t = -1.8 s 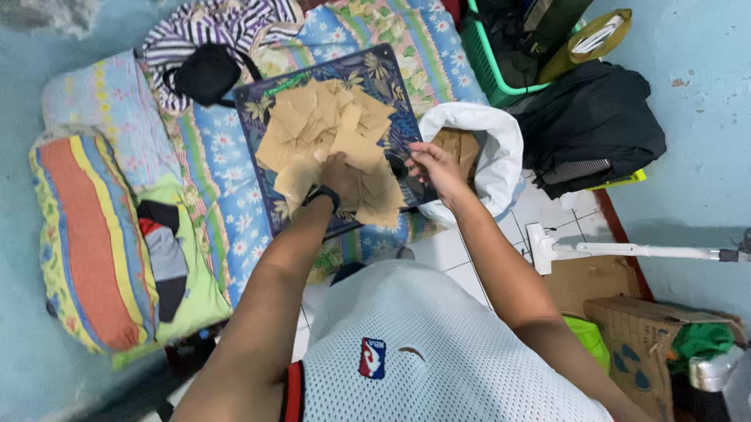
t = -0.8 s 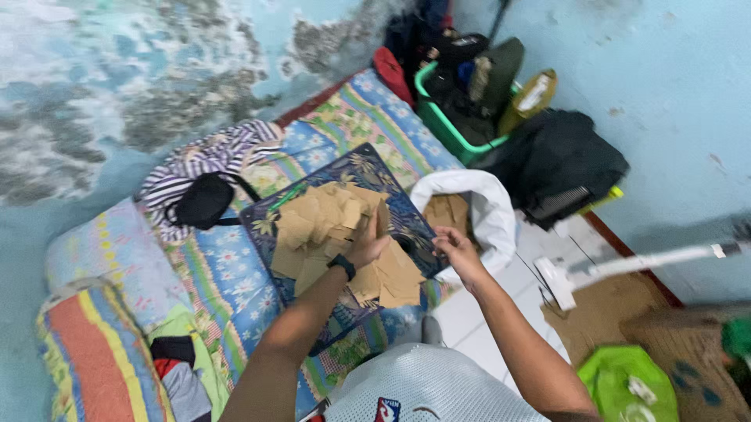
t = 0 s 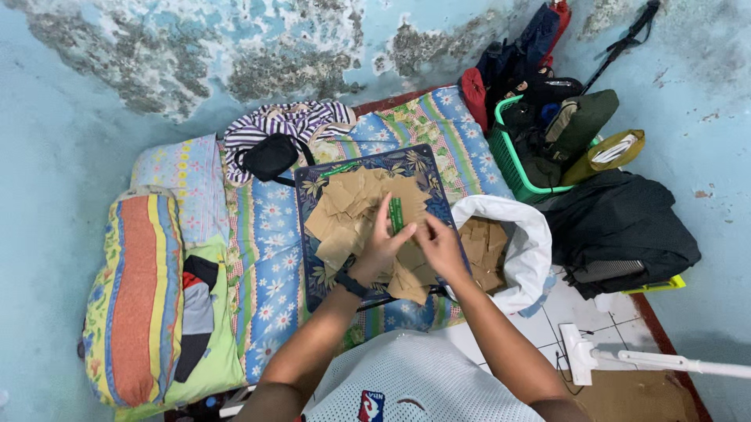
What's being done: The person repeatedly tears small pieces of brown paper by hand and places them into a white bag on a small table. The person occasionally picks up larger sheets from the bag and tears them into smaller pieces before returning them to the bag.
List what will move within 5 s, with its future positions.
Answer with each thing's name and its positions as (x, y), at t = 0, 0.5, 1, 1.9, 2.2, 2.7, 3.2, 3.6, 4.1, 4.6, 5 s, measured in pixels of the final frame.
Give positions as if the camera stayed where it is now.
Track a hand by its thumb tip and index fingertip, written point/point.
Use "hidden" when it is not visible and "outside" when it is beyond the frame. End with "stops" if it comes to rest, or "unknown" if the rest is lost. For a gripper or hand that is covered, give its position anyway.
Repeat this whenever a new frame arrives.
cardboard piece with green print: (405, 207) (408, 222) (403, 209) (498, 238) (513, 254) (485, 221) (485, 221) hidden hidden hidden hidden
left hand: (411, 225)/(390, 194) (397, 223)/(405, 220) (408, 221)/(408, 213) (455, 233)/(458, 231) (463, 236)/(468, 235) (395, 245)/(393, 242) (398, 248)/(388, 237) (372, 237)/(367, 230) (379, 249)/(377, 243) (381, 250)/(381, 243) (399, 248)/(397, 238)
right hand: (415, 228)/(414, 218) (415, 238)/(421, 216) (400, 255)/(401, 219) (510, 256)/(502, 256) (522, 268)/(514, 271) (484, 254)/(479, 251) (433, 253)/(440, 241) (420, 255)/(437, 240) (426, 261)/(437, 257) (422, 257)/(435, 251) (431, 241)/(428, 236)

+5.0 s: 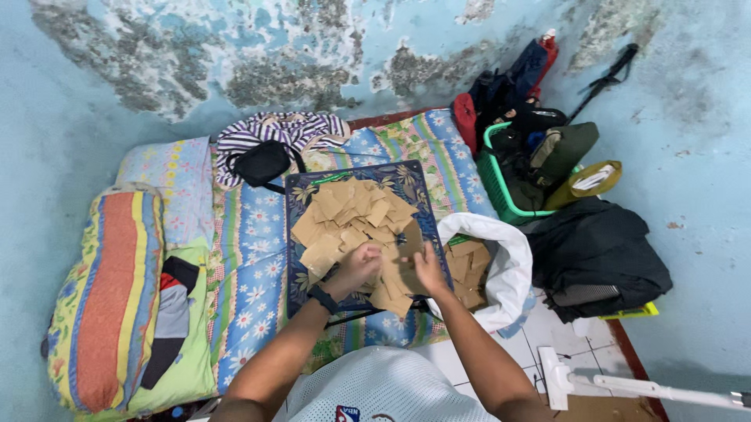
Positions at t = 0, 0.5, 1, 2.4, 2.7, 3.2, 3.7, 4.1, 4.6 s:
plain brown cardboard square: (411, 240) (400, 235) (392, 223) (383, 238) (386, 229) (448, 232) (520, 274) hidden hidden
left hand: (383, 259)/(382, 249) (388, 237)/(396, 228) (402, 233)/(398, 222) (404, 245)/(388, 216) (389, 231)/(398, 225) (414, 234)/(416, 230) (438, 255)/(438, 256) (396, 268)/(389, 268) (391, 267)/(382, 247)
right hand: (416, 253)/(414, 248) (410, 254)/(422, 232) (392, 263)/(397, 242) (407, 244)/(414, 238) (405, 247)/(424, 228) (453, 255)/(447, 259) (502, 294)/(499, 293) (489, 295)/(489, 288) (424, 280)/(439, 270)

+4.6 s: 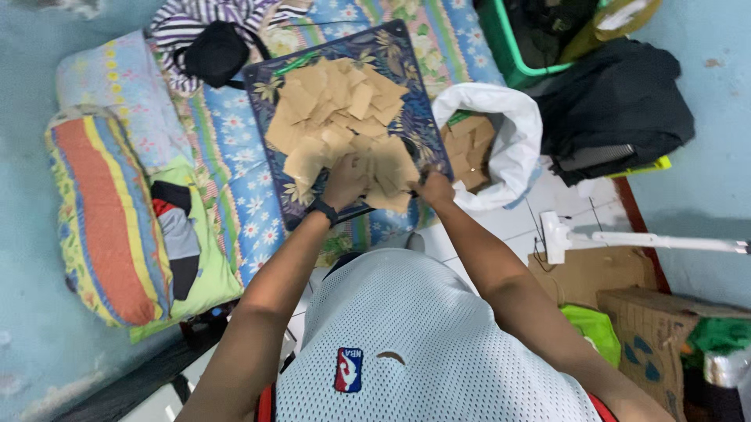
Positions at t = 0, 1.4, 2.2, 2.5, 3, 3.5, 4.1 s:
small brown cardboard piece: (393, 161) (413, 159) (421, 127) (404, 115) (404, 106) (413, 130) (466, 147)
left hand: (368, 178)/(357, 156) (379, 172)/(376, 162) (404, 135)/(395, 107) (398, 123)/(401, 93) (393, 119)/(376, 92) (400, 129)/(402, 108) (411, 156)/(409, 142)
right hand: (409, 185)/(426, 171) (420, 165)/(427, 165) (425, 134)/(430, 130) (403, 153)/(412, 128) (421, 125)/(427, 121) (420, 131)/(421, 127) (463, 159)/(453, 168)

